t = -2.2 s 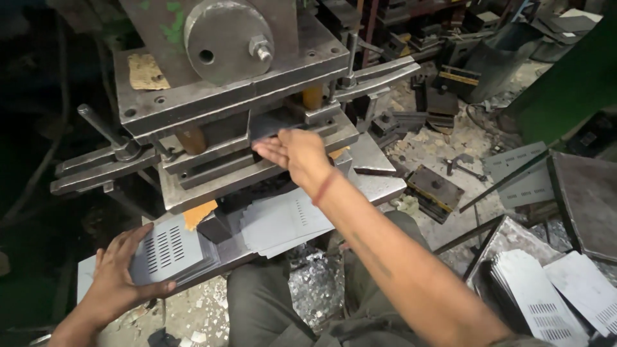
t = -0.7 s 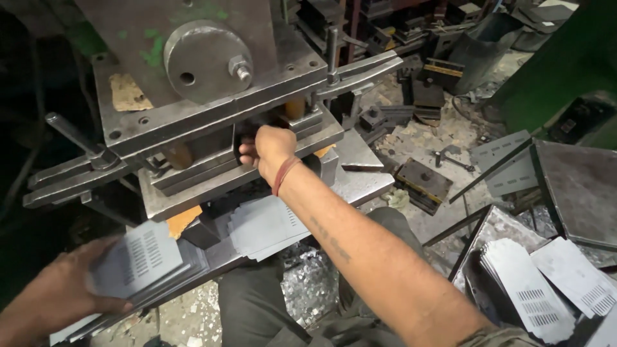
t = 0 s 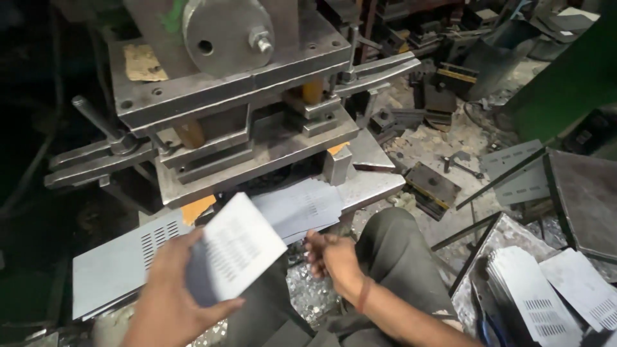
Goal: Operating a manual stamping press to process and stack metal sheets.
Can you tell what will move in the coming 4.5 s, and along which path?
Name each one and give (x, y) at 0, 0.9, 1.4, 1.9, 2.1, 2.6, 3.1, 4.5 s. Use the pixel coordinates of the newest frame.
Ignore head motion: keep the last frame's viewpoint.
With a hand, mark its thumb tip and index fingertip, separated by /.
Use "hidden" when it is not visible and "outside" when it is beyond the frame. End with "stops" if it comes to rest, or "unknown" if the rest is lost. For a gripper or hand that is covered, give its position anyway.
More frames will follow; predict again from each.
grey slotted metal sheet: (229, 253) (270, 125) (270, 118) (279, 114) (280, 114) (275, 115) (272, 121) (283, 229)
grey slotted metal sheet: (130, 262) (130, 262) (130, 262) (130, 262) (130, 262) (153, 245) (130, 252) (260, 139)
left hand: (244, 311)/(199, 232) (168, 295)/(142, 221) (175, 286)/(138, 223) (176, 282)/(140, 220) (176, 280)/(140, 219) (146, 297)/(140, 218) (126, 304)/(110, 226) (172, 271)/(149, 221)
right hand: (312, 234)/(311, 250) (285, 133)/(276, 134) (278, 130)/(275, 129) (289, 127)/(282, 122) (285, 128)/(272, 127) (278, 130)/(265, 130) (282, 125)/(267, 122) (292, 135)/(283, 139)

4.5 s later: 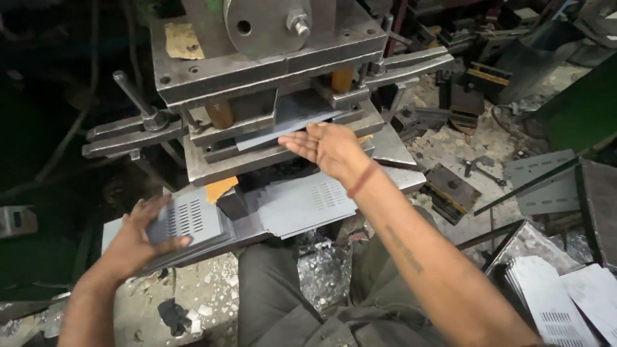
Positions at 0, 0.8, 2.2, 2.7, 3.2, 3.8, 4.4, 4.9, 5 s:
grey slotted metal sheet: (289, 120) (299, 106) (297, 171) (297, 207) stops
grey slotted metal sheet: (169, 224) (169, 224) (150, 231) (283, 217) (306, 136) (302, 102) (300, 106) (296, 112) (289, 155)
grey slotted metal sheet: hidden hidden (187, 221) (187, 221) (187, 221) (187, 221) (187, 221) (168, 226) (160, 225)
left hand: (191, 247)/(171, 199) (186, 247)/(169, 198) (171, 286)/(121, 209) (295, 264)/(258, 198) (165, 206)/(159, 187) (179, 211)/(164, 197) (164, 270)/(167, 197) (149, 272)/(153, 203) (149, 277)/(149, 204)
right hand: (314, 124)/(304, 127) (303, 120)/(293, 117) (327, 189)/(320, 194) (301, 268)/(288, 254) (334, 140)/(327, 145) (304, 116)/(293, 115) (302, 119)/(291, 116) (307, 124)/(299, 125) (323, 170)/(312, 172)

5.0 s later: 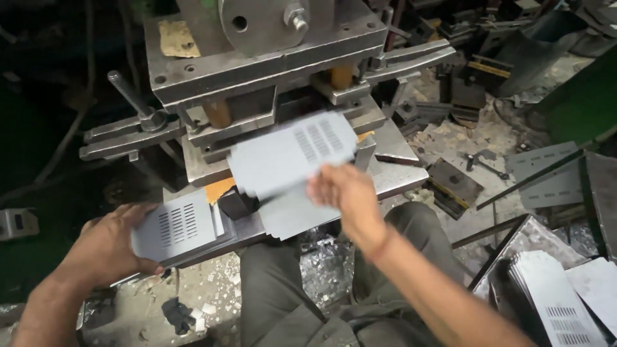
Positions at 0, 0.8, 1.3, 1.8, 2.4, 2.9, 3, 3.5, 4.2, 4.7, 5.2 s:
grey slotted metal sheet: (293, 154) (307, 207) (307, 207) (307, 207) (307, 207) (307, 207) (307, 207) (307, 207) hidden hidden hidden
grey slotted metal sheet: (162, 231) (285, 222) (301, 158) (309, 112) (308, 101) (312, 101) (314, 100) (310, 102) (326, 199) (317, 209) (317, 209)
grey slotted metal sheet: hidden (172, 232) (172, 232) (172, 232) (172, 232) (172, 232) (172, 232) (171, 230) (162, 241) (156, 253) (170, 243)
left hand: (154, 277)/(152, 204) (267, 274)/(246, 193) (192, 273)/(177, 204) (194, 265)/(178, 200) (159, 270)/(149, 206) (150, 267)/(147, 197) (166, 272)/(163, 199) (165, 274)/(153, 205) (160, 286)/(150, 214) (147, 264)/(139, 208) (192, 284)/(163, 226)
right hand: (327, 168)/(315, 170) (305, 235)/(292, 227) (335, 165)/(327, 168) (314, 122)/(308, 121) (310, 123)/(302, 120) (306, 122)/(297, 119) (304, 120)/(294, 117) (311, 115)/(298, 113) (339, 220)/(339, 236) (331, 251)/(331, 258) (329, 255)/(328, 262)

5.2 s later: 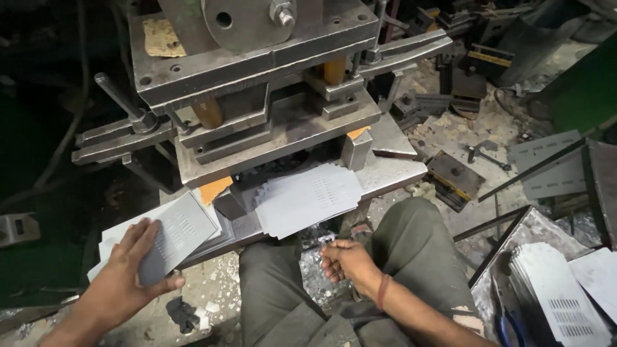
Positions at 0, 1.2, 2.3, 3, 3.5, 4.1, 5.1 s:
grey slotted metal sheet: (162, 243) (301, 153) (290, 97) (286, 102) (283, 91) (303, 200) (292, 207)
grey slotted metal sheet: hidden (148, 247) (148, 247) (148, 247) (145, 227) (139, 258) (296, 126)
left hand: (185, 284)/(155, 226) (239, 216)/(237, 193) (185, 236)/(164, 198) (182, 240)/(159, 201) (132, 322)/(110, 245) (207, 309)/(186, 214) (193, 262)/(170, 199)
right hand: (324, 251)/(323, 257) (336, 159)/(323, 160) (300, 112)/(289, 111) (297, 116)/(287, 113) (294, 155)/(285, 156) (310, 227)/(306, 234) (299, 149)/(284, 151)

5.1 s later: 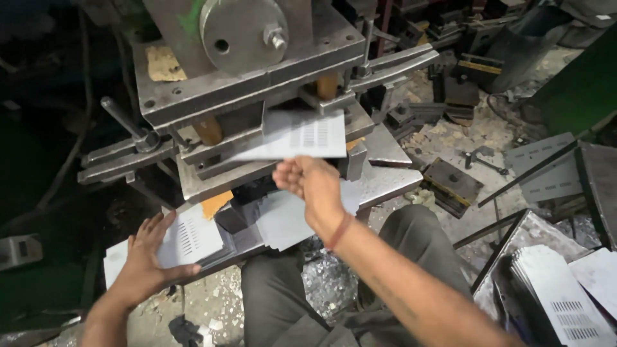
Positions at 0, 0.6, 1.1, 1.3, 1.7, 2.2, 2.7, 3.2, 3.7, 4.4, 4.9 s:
grey slotted metal sheet: (294, 138) (290, 109) (292, 109) (289, 110) (289, 111) (288, 113) (307, 210) (301, 213) (295, 215) stops
grey slotted metal sheet: (172, 245) (172, 245) (172, 245) (172, 245) (171, 240) (155, 242) (211, 253) (285, 199) (288, 113) stops
grey slotted metal sheet: hidden hidden hidden hidden hidden hidden (138, 259) (138, 259) (138, 259) (138, 259) (154, 245)
left hand: (199, 275)/(175, 214) (198, 274)/(172, 212) (198, 270)/(172, 212) (195, 273)/(171, 212) (178, 280)/(165, 211) (166, 285)/(146, 217) (227, 305)/(196, 225) (242, 253)/(224, 199) unknown
right hand: (298, 159)/(284, 162) (300, 124)/(291, 122) (295, 124)/(284, 126) (294, 125)/(284, 127) (291, 128)/(280, 128) (293, 122)/(283, 125) (329, 226)/(326, 237) (311, 211)/(301, 211) (323, 145)/(313, 147) (294, 126)/(284, 126) (294, 123)/(284, 122)

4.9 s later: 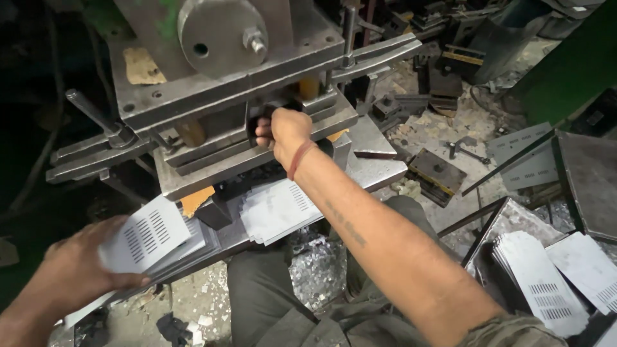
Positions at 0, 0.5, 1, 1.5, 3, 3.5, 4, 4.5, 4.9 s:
grey slotted metal sheet: (267, 108) (291, 204) (269, 219) (269, 219) (269, 219) (269, 219) (269, 219) (269, 219) hidden
grey slotted metal sheet: (133, 246) (185, 243) (259, 225) (260, 122) (259, 121) (244, 120) (247, 115) (246, 183) (263, 219)
grey slotted metal sheet: hidden (109, 267) (109, 267) (109, 267) (109, 267) (100, 281) (51, 278) (48, 280) (201, 261)
left hand: (144, 288)/(121, 218) (213, 289)/(166, 219) (227, 224)/(225, 180) (162, 235)/(152, 217) (159, 291)/(140, 225) (165, 290)/(144, 229) (153, 304)/(116, 237) (177, 338)/(112, 281) (269, 313)/(218, 247)
right hand: (276, 118)/(266, 116) (316, 214)/(313, 223) (286, 234)/(273, 229) (286, 128)/(281, 130) (276, 121)/(263, 120) (276, 120)/(266, 125) (272, 115)/(261, 119) (316, 195)/(309, 196) (318, 253)/(311, 260)

